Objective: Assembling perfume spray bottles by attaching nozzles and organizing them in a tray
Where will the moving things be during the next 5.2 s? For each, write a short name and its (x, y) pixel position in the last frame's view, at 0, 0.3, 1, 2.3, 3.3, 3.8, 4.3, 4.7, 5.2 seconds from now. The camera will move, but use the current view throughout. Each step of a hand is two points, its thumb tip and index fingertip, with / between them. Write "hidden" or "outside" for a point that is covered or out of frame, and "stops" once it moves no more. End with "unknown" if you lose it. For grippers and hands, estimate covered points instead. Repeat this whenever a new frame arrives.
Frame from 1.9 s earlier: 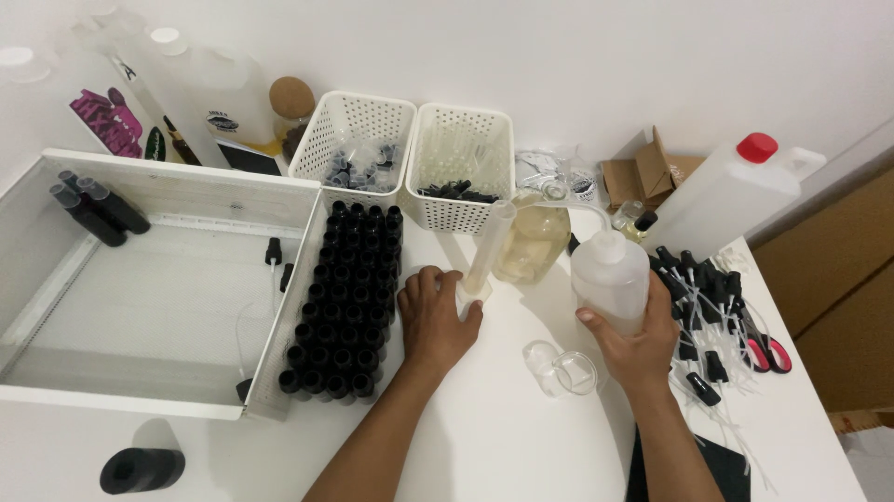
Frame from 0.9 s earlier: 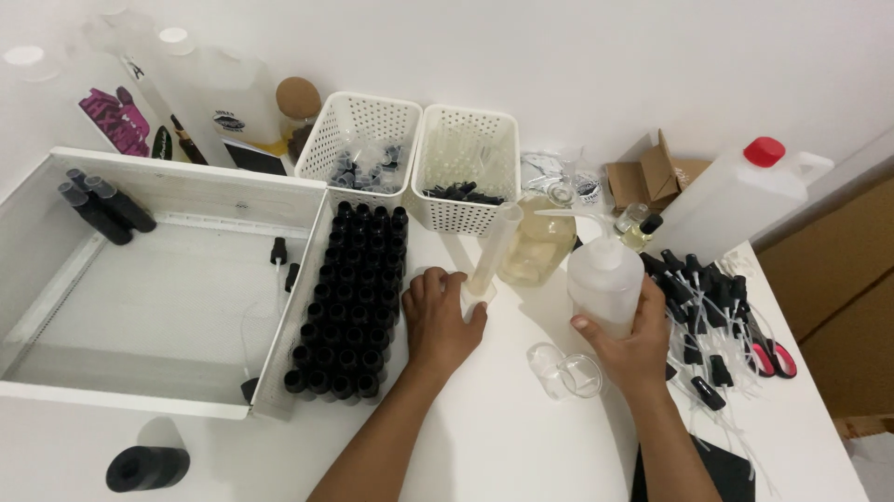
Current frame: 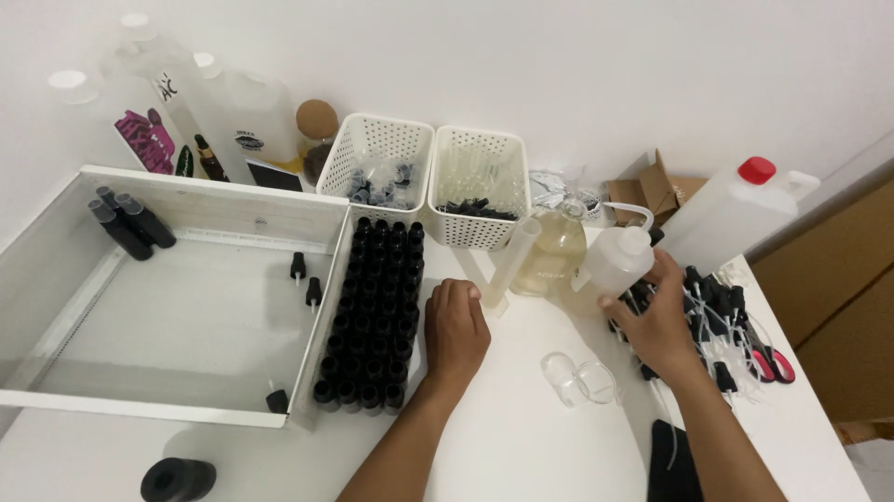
plastic graduated cylinder: (510, 264) (510, 264) (510, 264) (609, 175) (603, 183) stops
small glass beaker: (584, 381) (584, 381) (493, 274) (497, 220) stops
left hand: (471, 289)/(476, 301) (489, 291)/(476, 320) (517, 299)/(480, 256) (517, 239)/(483, 189) (516, 244)/(490, 200) stops
right hand: (604, 295)/(662, 251) (625, 391)/(620, 337) (563, 258)/(567, 222) (603, 164)/(593, 145) (581, 171)/(566, 158) (570, 174)/(555, 159) stops

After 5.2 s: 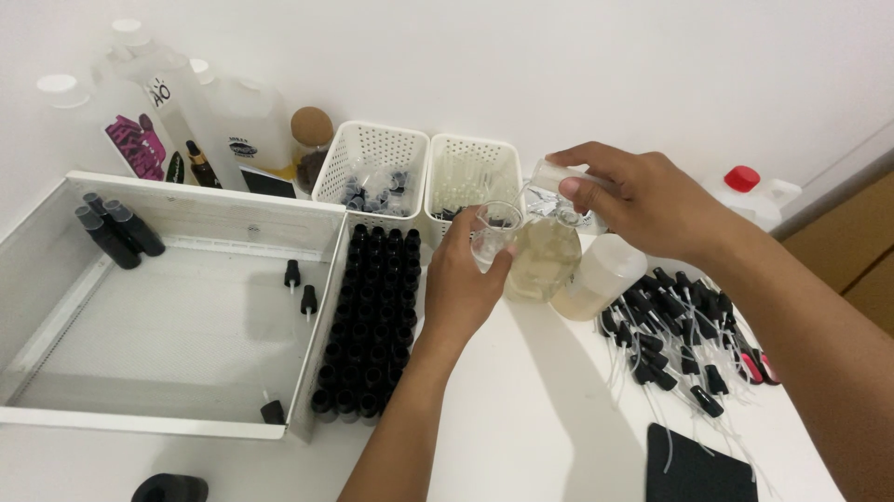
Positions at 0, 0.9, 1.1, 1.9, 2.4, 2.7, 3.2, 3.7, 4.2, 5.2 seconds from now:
plastic graduated cylinder: (595, 185) (595, 184) (595, 184) (594, 183) (594, 183) (594, 183) (589, 184) (581, 199) (607, 206) (568, 275)
small glass beaker: (494, 231) (494, 230) (494, 231) (497, 233) (498, 234) (498, 233) (498, 232) (496, 232) (495, 231) (480, 217)
left hand: (509, 250)/(481, 207) (510, 252)/(481, 207) (509, 251)/(483, 207) (510, 252)/(483, 208) (511, 252)/(484, 209) (511, 252)/(484, 208) (511, 251)/(483, 209) (508, 252)/(483, 207) (500, 256)/(487, 207) (498, 239)/(465, 193)
right hand: (567, 180)/(553, 166) (566, 180)/(553, 164) (565, 177)/(553, 165) (567, 180)/(553, 166) (565, 180)/(554, 167) (564, 177)/(549, 165) (557, 182)/(545, 170) (544, 205)/(537, 192) (535, 219)/(525, 201) (561, 284)/(573, 260)

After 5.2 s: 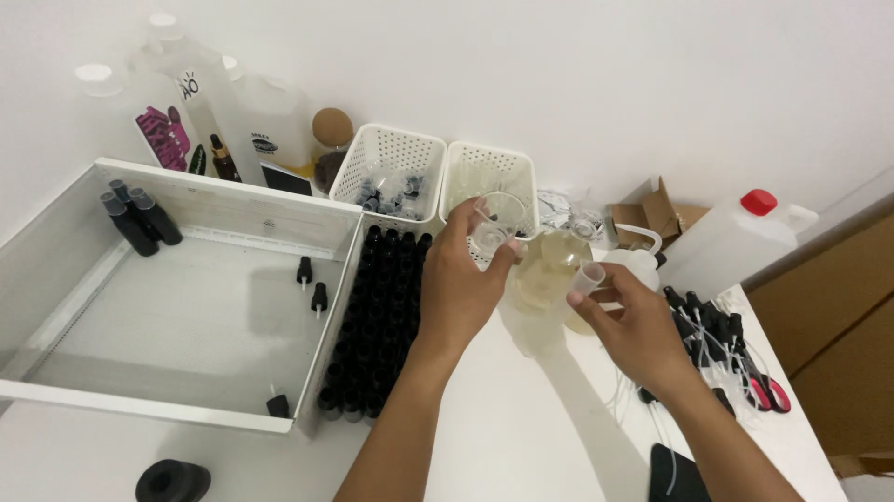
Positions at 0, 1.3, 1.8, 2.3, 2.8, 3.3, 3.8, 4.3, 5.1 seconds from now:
plastic graduated cylinder: (580, 289) (567, 306) stops
small glass beaker: (496, 226) (582, 348) (589, 316) (610, 287) (633, 234) (611, 219) (611, 214) (604, 199) (560, 184)
small black bottle: hidden (394, 405) (420, 433) (461, 390) (504, 226) (489, 206) (494, 215) (501, 218) (508, 220)
left hand: (513, 248)/(482, 201) (426, 419)/(412, 392) (424, 439)/(424, 439) (469, 372)/(445, 342) (499, 212)/(519, 204) (501, 214)/(485, 168) (497, 230)/(496, 193) (505, 233)/(505, 195) (509, 234)/(508, 202)
right hand: (572, 297)/(585, 274) (579, 368)/(582, 327) (588, 333)/(595, 289) (611, 304)/(613, 260) (635, 251)/(639, 206) (612, 238)/(616, 196) (610, 232)/(615, 189) (602, 220)/(605, 173) (561, 203)/(558, 154)

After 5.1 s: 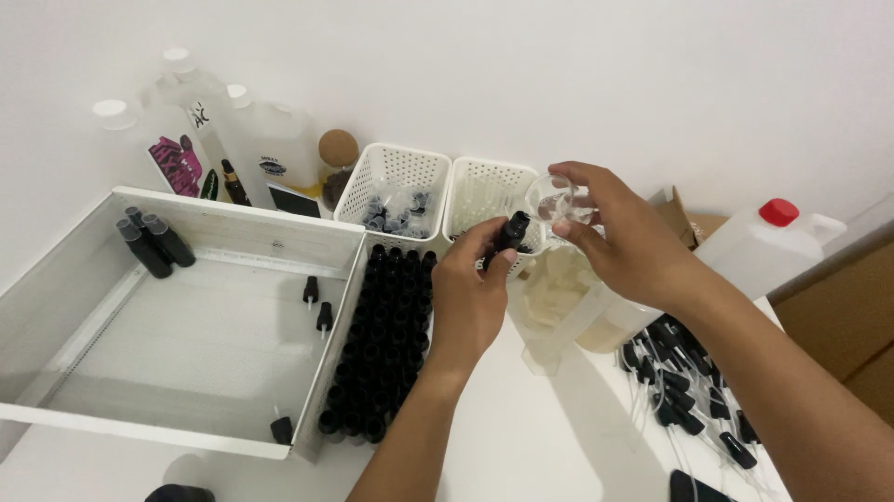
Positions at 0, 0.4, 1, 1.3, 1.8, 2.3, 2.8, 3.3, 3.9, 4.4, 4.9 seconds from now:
small glass beaker: (557, 204) (553, 205) (545, 204) (538, 204) (539, 205) (540, 204) (536, 204) (535, 204) (533, 204) stops
right hand: (559, 222)/(554, 173) (553, 221)/(550, 168) (554, 225)/(540, 172) (549, 228)/(536, 172) (550, 228)/(533, 173) (551, 223)/(533, 171) (548, 222)/(530, 172) (550, 223)/(527, 173) stops

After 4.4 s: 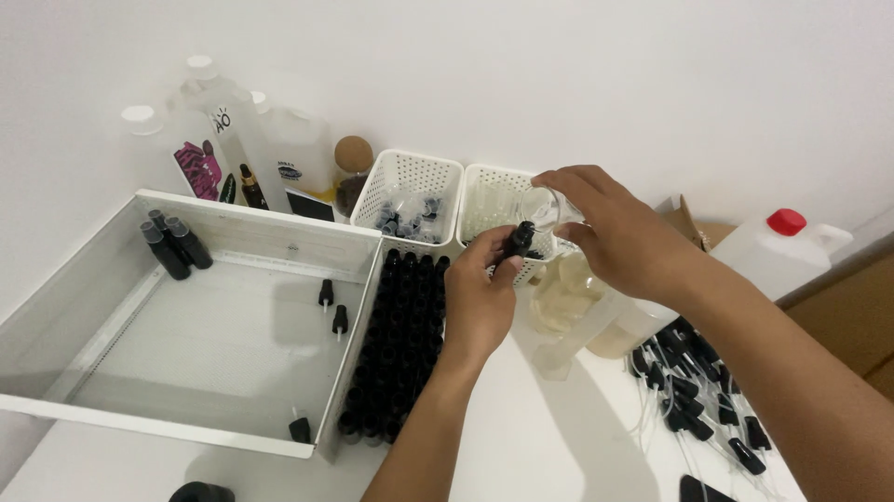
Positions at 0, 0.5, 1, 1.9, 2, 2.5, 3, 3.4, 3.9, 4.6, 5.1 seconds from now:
small glass beaker: (546, 209) (542, 210) (542, 209) (538, 209) (538, 210) (535, 209) (533, 210) (530, 210) (552, 205) (635, 452) (624, 454)
right hand: (564, 227)/(542, 179) (560, 228)/(539, 181) (561, 226)/(533, 178) (557, 228)/(528, 184) (558, 227)/(530, 185) (558, 228)/(528, 184) (557, 229)/(528, 189) (557, 228)/(520, 190) (600, 237)/(520, 196) (605, 471)/(629, 426) (689, 441)/(683, 415)

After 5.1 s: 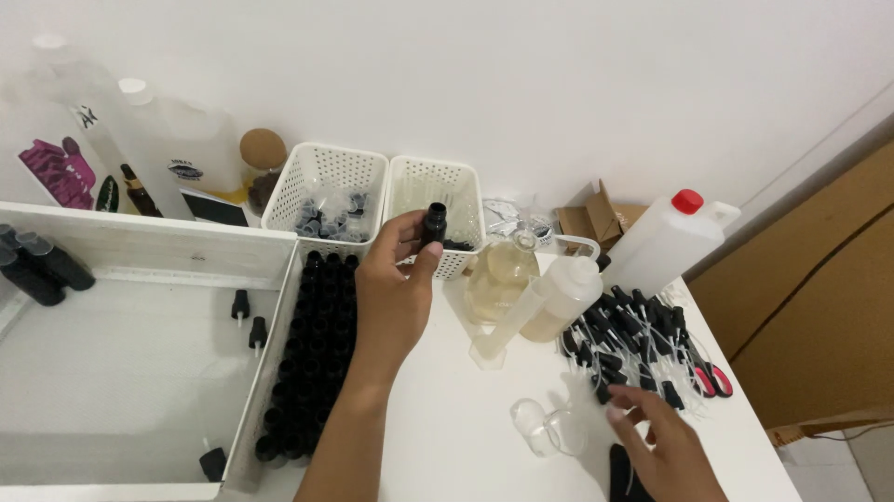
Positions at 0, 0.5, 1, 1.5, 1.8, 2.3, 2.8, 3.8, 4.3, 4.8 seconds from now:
small black bottle: (433, 230) (437, 233) (441, 236) (444, 235) (456, 243) (443, 234) (426, 244) (411, 241) (419, 243) (434, 253)
black spray nozzle with dip tube: (605, 392) (607, 388) (714, 254) (567, 235) (523, 205) (490, 175) (452, 200) (431, 206) (445, 207) (435, 207)
left hand: (434, 248)/(430, 216) (440, 251)/(432, 219) (443, 254)/(439, 222) (446, 252)/(442, 220) (461, 251)/(463, 222) (443, 246)/(442, 214) (436, 247)/(421, 209) (422, 226)/(428, 215) (431, 229)/(440, 220) (427, 228)/(450, 235)
right hand: (614, 413)/(609, 388) (599, 396)/(609, 381) (702, 256)/(725, 236) (572, 238)/(560, 213) (520, 221)/(521, 193) (483, 188)/(477, 173) (436, 218)/(452, 222) (430, 211)/(426, 199) (440, 209)/(436, 208) (430, 216)/(423, 230)

